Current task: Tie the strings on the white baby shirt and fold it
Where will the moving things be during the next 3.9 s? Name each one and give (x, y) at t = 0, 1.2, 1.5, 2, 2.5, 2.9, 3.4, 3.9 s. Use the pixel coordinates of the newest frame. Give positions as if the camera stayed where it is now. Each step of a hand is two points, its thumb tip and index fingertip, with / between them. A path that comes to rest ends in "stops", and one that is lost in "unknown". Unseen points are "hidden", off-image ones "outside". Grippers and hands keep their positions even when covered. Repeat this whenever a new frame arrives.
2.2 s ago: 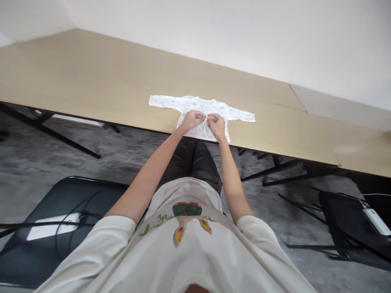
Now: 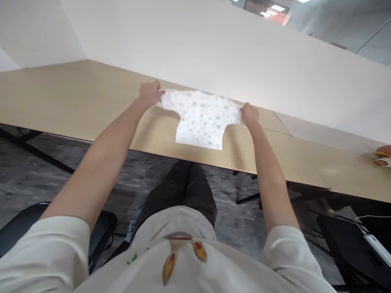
white patterned baby shirt: (201, 119) (199, 135) stops
left hand: (168, 89)/(159, 91) (153, 130)/(154, 125) (151, 128)/(147, 127) (147, 130)/(145, 127) (147, 128)/(147, 128) (171, 119)/(171, 117) (210, 135)/(211, 129) (177, 144)/(184, 141)
right hand: (241, 107)/(244, 108) (254, 148)/(250, 145) (248, 146)/(248, 142) (202, 128)/(198, 124) (186, 140)/(185, 135) (165, 207)/(160, 203) (169, 206)/(164, 204) (223, 155)/(217, 148)

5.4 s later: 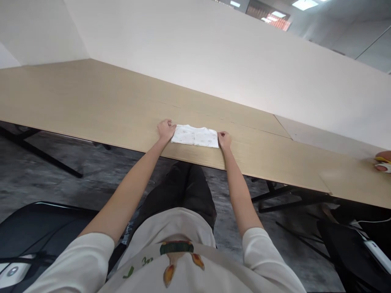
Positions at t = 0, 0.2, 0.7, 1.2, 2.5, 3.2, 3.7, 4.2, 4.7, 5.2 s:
white patterned baby shirt: (195, 137) (195, 137) (195, 137) (195, 137) (194, 137) (211, 120) (199, 147) (199, 143) stops
left hand: (174, 126)/(172, 122) (165, 123)/(166, 119) (166, 119)/(169, 121) unknown
right hand: (219, 133)/(218, 134) (228, 134)/(226, 135) (233, 136)/(230, 136) (231, 136)/(231, 134) (215, 135)/(214, 134) (248, 94)/(250, 97) (223, 139)/(230, 138) (244, 138)/(242, 133) (228, 133)/(226, 129) (205, 131)/(202, 130)

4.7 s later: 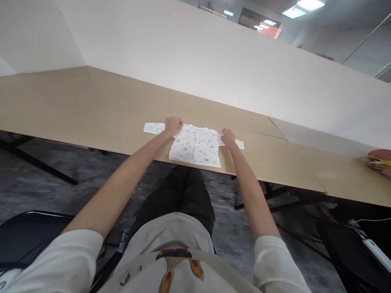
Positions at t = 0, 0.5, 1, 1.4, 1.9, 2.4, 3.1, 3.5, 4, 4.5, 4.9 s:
left hand: (179, 125)/(181, 126) (196, 134)/(197, 134) (197, 134)/(199, 134) (197, 133)/(199, 133) (198, 134)/(200, 134) (198, 137)/(196, 140) (197, 140)/(197, 140) (197, 140)/(200, 139) (197, 142)/(200, 140) (198, 143)/(196, 146) (195, 147)/(195, 148)
right hand: (224, 136)/(222, 132) (201, 135)/(198, 134) stops

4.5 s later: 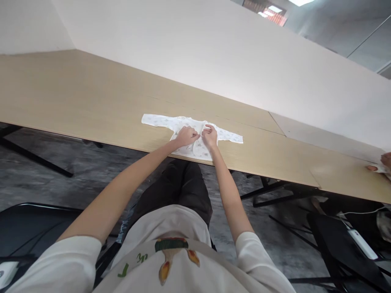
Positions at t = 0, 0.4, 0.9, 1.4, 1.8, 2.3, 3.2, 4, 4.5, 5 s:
left hand: (198, 136)/(195, 139) (194, 140)/(194, 141) (196, 140)/(195, 141) (196, 138)/(198, 141) (193, 135)/(196, 136) (192, 133)/(194, 137) (197, 127)/(199, 128) stops
right hand: (204, 133)/(205, 126) (198, 142)/(197, 137) (198, 143)/(200, 138) unknown

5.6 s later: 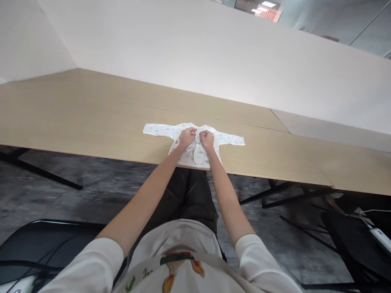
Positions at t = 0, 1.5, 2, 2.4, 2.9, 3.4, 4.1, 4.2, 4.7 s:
left hand: (194, 135)/(197, 131) (198, 141)/(198, 141) (196, 141)/(197, 142) (194, 139)/(196, 140) (195, 139)/(197, 140) (195, 139)/(196, 140) (194, 140)/(198, 139) (195, 142)/(198, 140) (193, 149)/(196, 150)
right hand: (201, 134)/(199, 135) (201, 140)/(199, 144) (201, 140)/(198, 139) (201, 140)/(196, 139) (199, 140)/(197, 141) (198, 141)/(196, 142) (200, 140)/(197, 140) (200, 141)/(196, 141) (195, 148)/(196, 149)

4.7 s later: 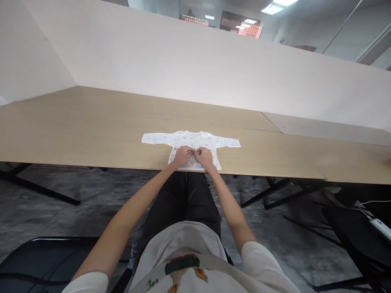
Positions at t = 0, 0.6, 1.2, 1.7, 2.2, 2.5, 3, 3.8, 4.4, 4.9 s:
white patterned baby shirt: (193, 151) (194, 151) (194, 150) (193, 150) (194, 150) (195, 150) (196, 126) (195, 150) (197, 148) (197, 147)
left hand: (192, 153)/(195, 154) (195, 152)/(196, 152) (195, 152)/(196, 151) (193, 153)/(195, 151) (193, 154)/(195, 151) (168, 137)/(167, 135) (162, 108)/(158, 107) (145, 148)/(150, 148) (140, 138)/(142, 135) (143, 145)/(146, 139)
right hand: (194, 152)/(195, 153) (199, 151)/(196, 153) (197, 153)/(196, 154) (199, 152)/(197, 153) (197, 152)/(194, 154) (219, 138)/(219, 139) (232, 113)/(236, 115) (242, 154)/(240, 155) unknown

